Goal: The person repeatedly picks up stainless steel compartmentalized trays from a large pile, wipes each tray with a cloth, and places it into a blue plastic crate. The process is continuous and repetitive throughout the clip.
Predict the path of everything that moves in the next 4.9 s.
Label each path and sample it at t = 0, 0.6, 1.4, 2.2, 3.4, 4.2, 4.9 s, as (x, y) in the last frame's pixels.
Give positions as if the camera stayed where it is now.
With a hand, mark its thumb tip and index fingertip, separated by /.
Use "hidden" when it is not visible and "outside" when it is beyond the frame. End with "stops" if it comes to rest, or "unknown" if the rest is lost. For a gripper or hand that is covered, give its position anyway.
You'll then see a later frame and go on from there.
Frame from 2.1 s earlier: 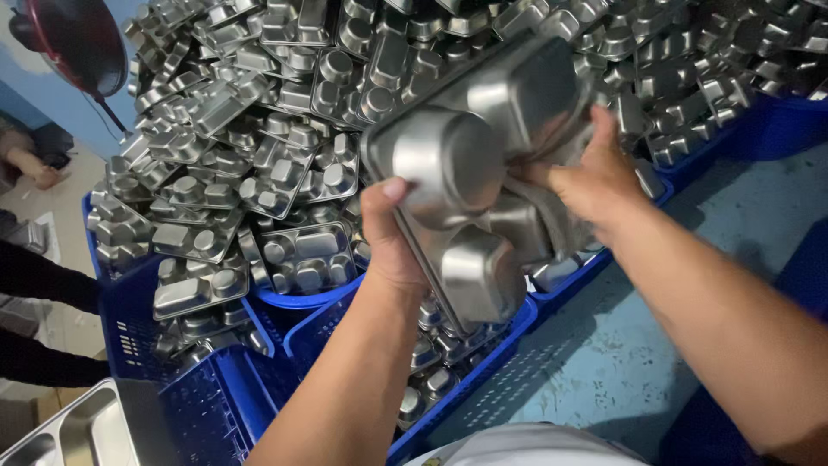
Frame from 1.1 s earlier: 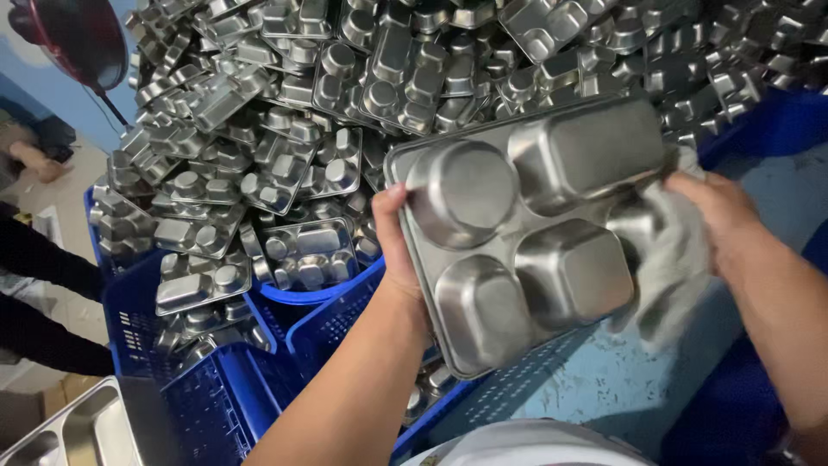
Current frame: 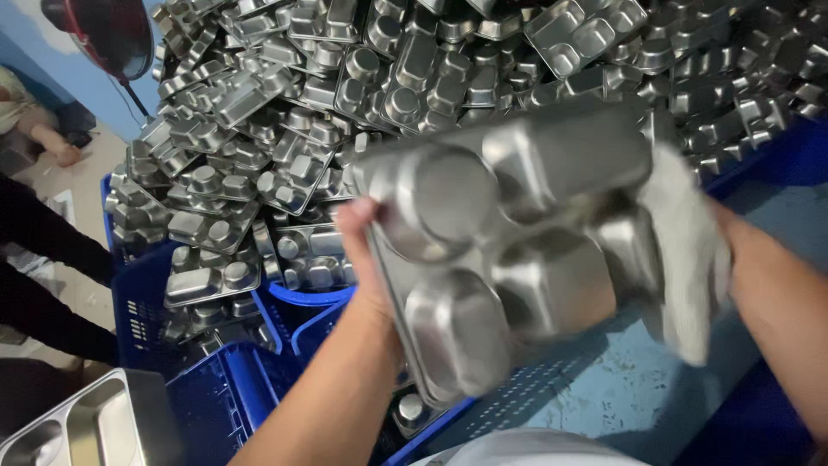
steel compartment tray: (511, 246) (444, 182) (486, 203) (565, 263) (639, 331) (626, 331) (628, 271)
light grey cloth: (686, 252) (452, 362) (525, 345) (560, 244) (623, 330) (687, 308) (639, 264)
left hand: (366, 198)/(446, 172) (384, 146)/(427, 132) (358, 245)/(372, 218) (499, 231)/(516, 217) (573, 278)/(582, 251) (499, 291)/(528, 264) (501, 271)/(537, 241)
right hand: (671, 120)/(632, 133) (476, 286)/(441, 307) (555, 260)/(554, 270) (472, 367)/(491, 272) (616, 346)/(614, 282) (693, 267)/(670, 235) (626, 297)/(621, 288)

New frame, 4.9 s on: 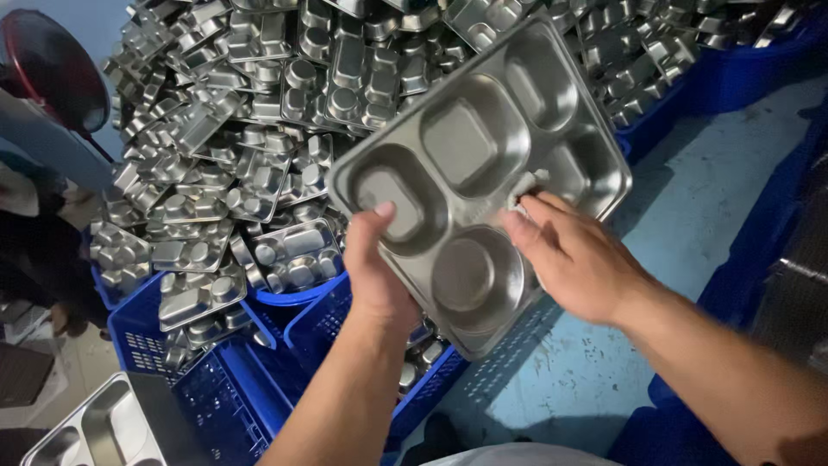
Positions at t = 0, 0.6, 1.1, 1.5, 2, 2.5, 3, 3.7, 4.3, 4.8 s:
steel compartment tray: (479, 188) (476, 215) (544, 201) (501, 152) (402, 276) (158, 398) (169, 416) stops
light grey cloth: (527, 192) (534, 269) (481, 316) (538, 223) (471, 368) (241, 382) (346, 344) (541, 312) (535, 272) (509, 271)
left hand: (383, 209)/(426, 184) (409, 221)/(420, 185) (486, 203)/(492, 166) (407, 189)/(438, 171) (328, 299)/(345, 282) outside (276, 360)/(273, 346) (531, 303)/(532, 298) (503, 274)/(514, 263) (538, 311)/(531, 297)
right hand: (511, 220)/(523, 219) (510, 266)/(525, 252) (461, 365)/(473, 270) (589, 205)/(555, 188) (456, 327)/(453, 313) (211, 392)/(219, 370) (334, 337)/(355, 304) (540, 341)/(550, 283) (562, 271)/(548, 255) (532, 269)/(518, 284)

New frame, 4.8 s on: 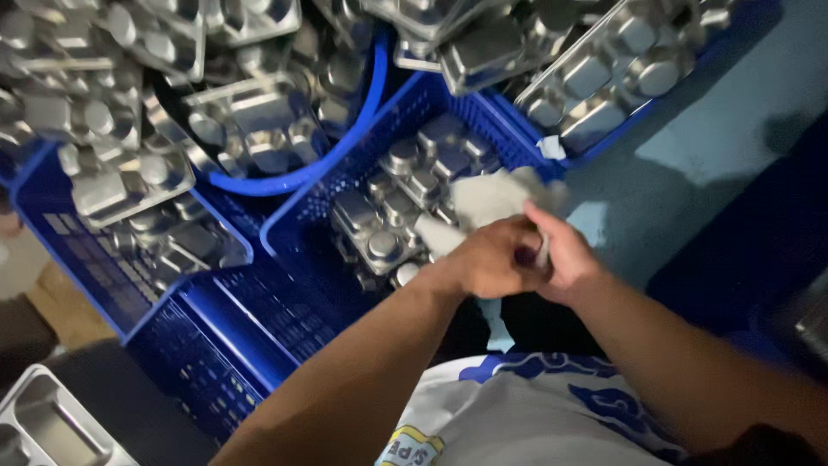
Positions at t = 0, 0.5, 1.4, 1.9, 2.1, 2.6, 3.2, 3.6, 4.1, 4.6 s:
steel compartment tray: (386, 214) (385, 187) (481, 202) (462, 249) (571, 310) hidden hidden hidden hidden hidden
light grey cloth: (498, 207) (522, 214) (529, 104) (427, 123) (506, 111) (684, 129) outside (510, 256) (534, 278) outside
left hand: (533, 276)/(526, 254) (414, 172)/(406, 182) (504, 217)/(489, 184) (276, 64)/(434, 26) (239, 28)/outside unknown
right hand: (532, 204)/(507, 221) (553, 217)/(541, 212) (562, 123)/(509, 127) (475, 313)/(448, 145) (508, 346)/(442, 147) unknown

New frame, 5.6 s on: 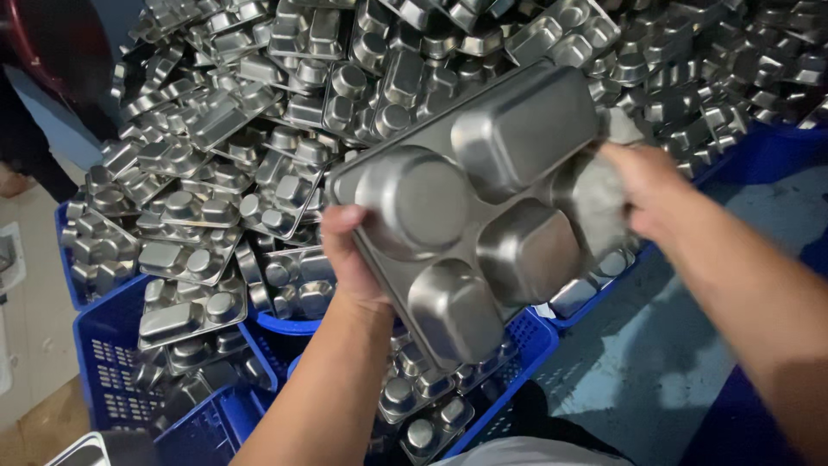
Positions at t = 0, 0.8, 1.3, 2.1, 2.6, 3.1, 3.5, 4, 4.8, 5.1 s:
steel compartment tray: (472, 214) (510, 245) (482, 174) (532, 132) (502, 236) (530, 225) (522, 229) (515, 241) (514, 227) (501, 201)
light grey cloth: (603, 192) (605, 168) (598, 214) (539, 258) (520, 132) (507, 289) (518, 161) (527, 223) (602, 152) (567, 190)
left hand: (350, 205)/(403, 165) (443, 280)/(494, 219) (350, 174)/(392, 139) (437, 156)/(367, 117) (433, 156)/(458, 155) (449, 167)/(473, 161) (412, 170)/(477, 162) (441, 187)/(467, 168) (403, 212)/(441, 197) (391, 200)/(422, 183)
right hand: (592, 138)/(582, 154) (616, 108)/(591, 126) (550, 168)/(513, 180) (599, 177)/(577, 180) (503, 196)/(524, 126) (463, 232)/(439, 197) (534, 127)/(556, 61) (524, 172)/(511, 171) (589, 138)/(590, 120) (525, 213)/(559, 163)

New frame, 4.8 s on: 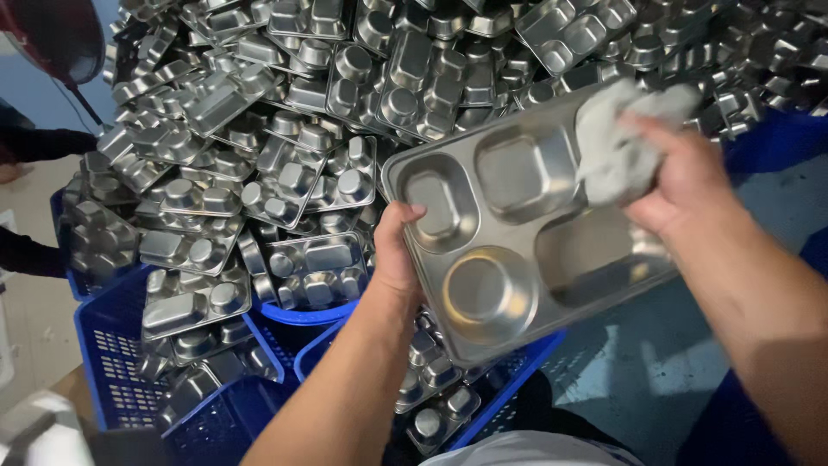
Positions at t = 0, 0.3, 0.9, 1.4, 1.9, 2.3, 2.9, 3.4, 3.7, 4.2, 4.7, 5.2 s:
steel compartment tray: (530, 220) (517, 193) (494, 196) (494, 185) (521, 191) (511, 162) (532, 187) (546, 241) (383, 315) (24, 439) (171, 465) outside
light grey cloth: (624, 140) (586, 180) (580, 201) (536, 222) (486, 297) (488, 224) (793, 122) (576, 348) (473, 364) (195, 426) (275, 440) (390, 397)
left hand: (414, 205)/(453, 188) (401, 191)/(432, 173) (387, 196)/(421, 171) (417, 165)/(438, 152) (460, 158)/(462, 109) (436, 142)/(439, 106) (399, 200)/(424, 169) (435, 290)/(445, 259) (329, 379)/(337, 355) outside outside (360, 401)/(354, 393)
right hand: (612, 125)/(611, 105) (541, 205)/(577, 151) (566, 210)/(564, 185) (543, 219)/(532, 216) (475, 302)/(489, 272) (470, 249)/(474, 236) outside/(807, 87) (570, 313)/(550, 298) (449, 334)/(446, 331) (161, 421)/(170, 392) (260, 442)/(267, 426) (391, 407)/(382, 386)

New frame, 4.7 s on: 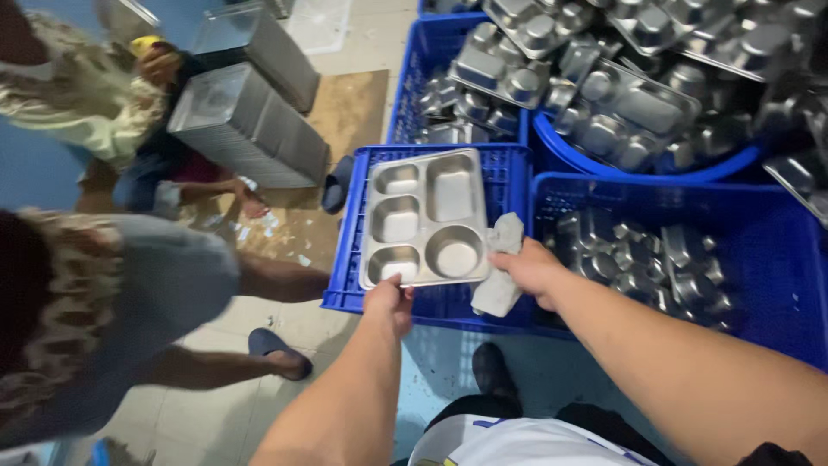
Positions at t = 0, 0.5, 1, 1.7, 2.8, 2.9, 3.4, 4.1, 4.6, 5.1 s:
steel compartment tray: (424, 217) (390, 243) (390, 243) (390, 243) (390, 243) (390, 243) (390, 243) (390, 243) (390, 243) hidden
steel compartment tray: (589, 246) (589, 246) (589, 246) (589, 246) (625, 274) (650, 284) outside hidden outside hidden
light grey cloth: (499, 265) (657, 328) outside outside (795, 451) (803, 426) outside hidden outside hidden
left hand: (398, 274)/(401, 277) (622, 305)/(605, 291) outside outside (637, 283)/(644, 275) (680, 295)/(680, 284) outside unknown
right hand: (492, 257)/(497, 250) (658, 338)/(650, 311) outside outside outside/(779, 447) outside/(794, 420) outside unknown

